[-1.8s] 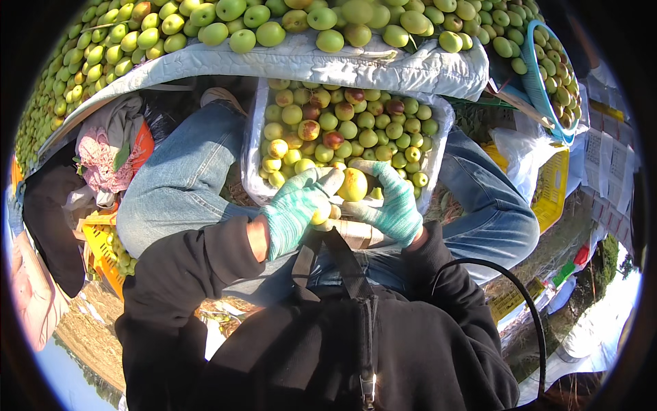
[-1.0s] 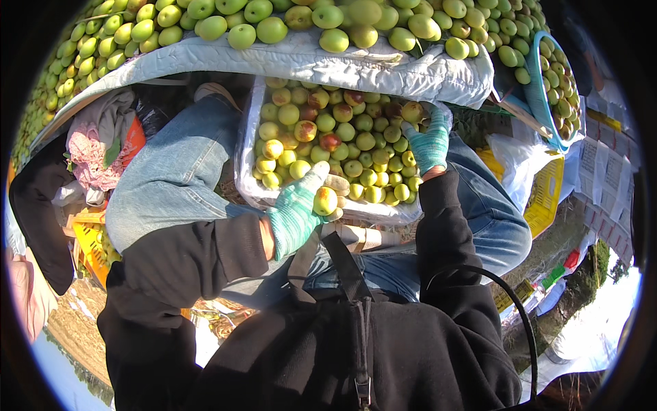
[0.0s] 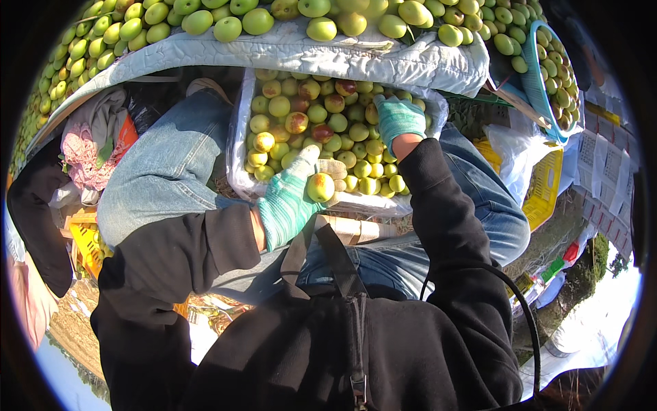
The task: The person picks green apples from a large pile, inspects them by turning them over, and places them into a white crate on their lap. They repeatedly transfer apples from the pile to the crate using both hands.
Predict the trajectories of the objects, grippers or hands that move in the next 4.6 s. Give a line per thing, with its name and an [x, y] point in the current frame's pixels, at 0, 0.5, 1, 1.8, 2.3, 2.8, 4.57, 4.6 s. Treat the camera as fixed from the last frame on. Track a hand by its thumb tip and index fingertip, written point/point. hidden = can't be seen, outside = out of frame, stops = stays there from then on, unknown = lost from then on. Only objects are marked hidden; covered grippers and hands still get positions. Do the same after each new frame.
yellow apple with orange blush: [320, 187] [379, 144] hidden hidden hidden hidden hidden hidden
large green apple: hidden hidden hidden hidden hidden [512, 78] [332, 167] [331, 168]
left hand: [307, 148]/[335, 165] [321, 170]/[334, 177] [318, 160]/[335, 171] [327, 151]/[338, 165] [332, 154]/[338, 167] [351, 137]/[368, 152] [336, 104]/[353, 126] [335, 106]/[352, 128]
right hand: [382, 123]/[380, 100] [371, 154]/[380, 131] [385, 100]/[386, 85] [544, 78]/[546, 48] [539, 81]/[537, 56] [508, 106]/[525, 71] unknown

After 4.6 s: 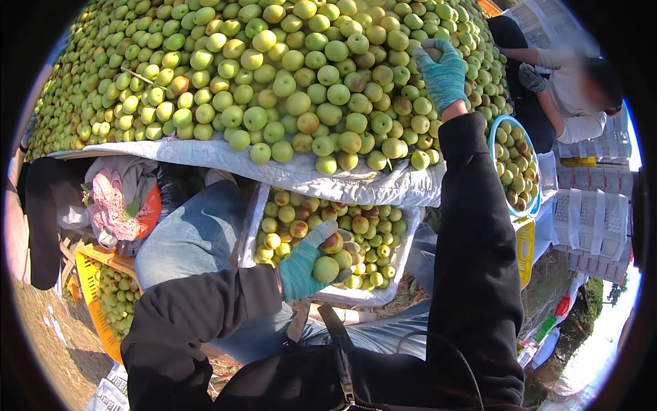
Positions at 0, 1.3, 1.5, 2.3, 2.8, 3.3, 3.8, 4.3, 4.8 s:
large green apple: [325, 269] [320, 285] [320, 286] [326, 285] [317, 308] [317, 288] [334, 291] [339, 251] [339, 251]
red and yellow apple: [332, 242] [322, 259] [323, 259] [327, 261] [331, 293] [343, 215] hidden hidden hidden
yellow-green apple: [342, 259] [331, 275] [331, 275] [343, 276] [347, 296] hidden hidden hidden hidden
small brownish apple: [432, 54] [397, 231] [407, 238] [398, 234] stops
left hand: [331, 224]/[342, 240] [324, 239]/[333, 253] [321, 237]/[334, 253] [323, 240]/[342, 256] [331, 277]/[333, 286] [312, 260]/[327, 277] [321, 281]/[328, 286] [326, 287]/[329, 292] [326, 281]/[332, 291]
right hand: [409, 51]/[418, 39] [394, 237]/[399, 221] [397, 244]/[405, 224] [374, 257]/[384, 239] [330, 308]/[332, 282] [344, 225]/[349, 208] [324, 302]/[332, 278] [340, 259]/[345, 240] [346, 223]/[353, 213]

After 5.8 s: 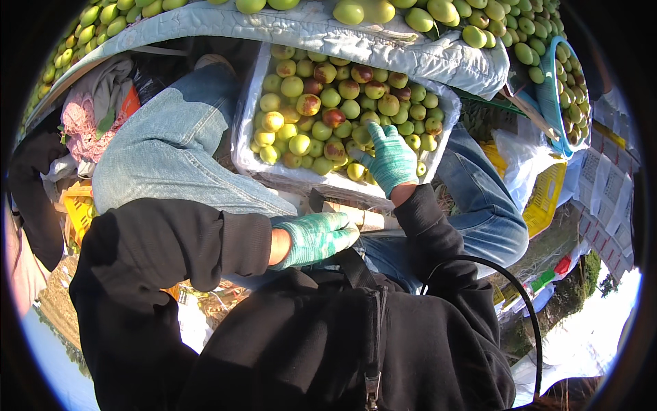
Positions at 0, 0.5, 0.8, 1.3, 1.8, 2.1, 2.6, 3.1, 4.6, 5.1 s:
left hand: [343, 236]/[351, 227] [349, 238]/[357, 235] [350, 242]/[355, 240] [338, 229]/[355, 219] [339, 242]/[353, 236] [338, 240]/[352, 235] [347, 240]/[353, 235] [357, 229]/[354, 234] [345, 214]/[344, 221] [349, 213]/[350, 220]
right hand: [358, 153]/[370, 125] [360, 156]/[368, 133] [356, 151]/[366, 128] [375, 158]/[382, 133] [408, 175]/[416, 158] [394, 184]/[398, 171] [421, 169]/[428, 155] [382, 153]/[386, 137] [553, 107]/[559, 89] [567, 95]/[573, 95]

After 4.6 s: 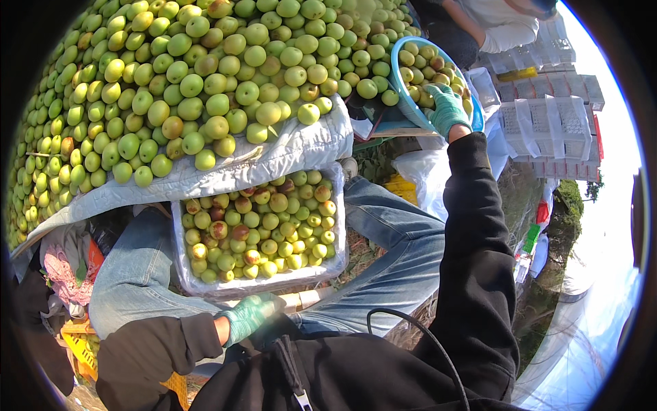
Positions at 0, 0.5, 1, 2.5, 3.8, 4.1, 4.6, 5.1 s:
pale green apple: hidden [436, 101] [307, 229] hidden hidden hidden hidden hidden
yellowish apple: hidden hidden [270, 288] [282, 243] hidden hidden hidden hidden
green apple with russet patch: hidden hidden hidden hidden hidden hidden [423, 98] [277, 229]
left hand: [278, 302]/[283, 307] [279, 301]/[285, 305] [266, 267]/[278, 275] [257, 269]/[270, 276] [250, 269]/[265, 278] [254, 272]/[263, 278] [261, 280]/[271, 284] [270, 279]/[277, 286]
right hand: [426, 109]/[425, 88] [420, 95]/[429, 89] [300, 245]/[300, 217] [282, 257]/[282, 234] [421, 101]/[428, 82] [447, 77]/[451, 76] [408, 109]/[419, 83] [277, 240]/[278, 218]

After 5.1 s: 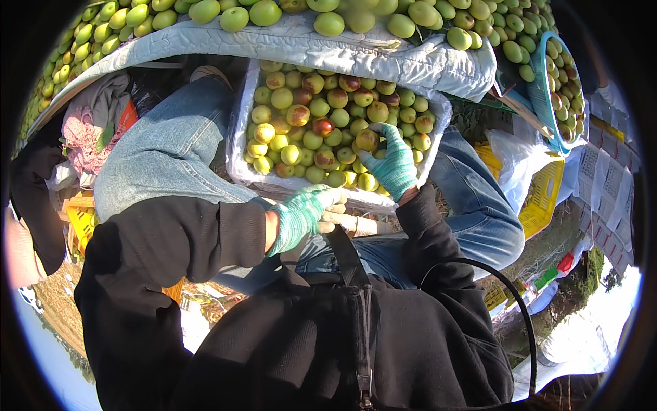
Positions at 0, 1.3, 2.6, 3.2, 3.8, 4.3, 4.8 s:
green apple with russet patch: [366, 140] [344, 151] stops
red-speckled apple: hidden hidden hidden [413, 123] [384, 124] [398, 139] [418, 139]
right hand: [359, 152]/[370, 129] [358, 182]/[360, 162] [541, 58]/[543, 41] [404, 133]/[412, 110] [366, 135]/[376, 111] [387, 152]/[402, 133] [408, 142]/[414, 132]

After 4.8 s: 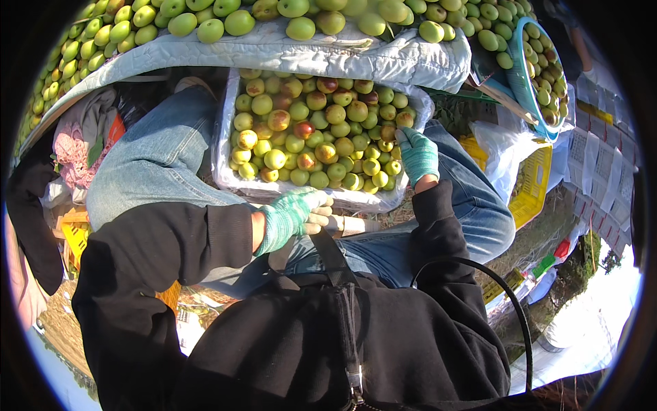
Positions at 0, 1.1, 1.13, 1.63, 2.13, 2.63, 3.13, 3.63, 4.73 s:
small brown-spotted apple: hidden [382, 188] [379, 189] [380, 190] [396, 154] [456, 165] [511, 181] [556, 198] [553, 141]
left hand: [324, 194]/[331, 204] [320, 196]/[326, 200] [318, 198]/[326, 200] [320, 193]/[326, 201] [320, 193]/[326, 202] [320, 199]/[327, 200] [315, 193]/[321, 203] [313, 188]/[320, 197] [320, 180]/[326, 189]
right hand: [390, 139]/[396, 129] [385, 189]/[388, 188] [382, 192]/[386, 190] [381, 193]/[383, 187] [391, 180]/[384, 159] [383, 175]/[384, 159] [411, 167]/[410, 158] [549, 193]/[564, 192] [562, 125]/[562, 117]

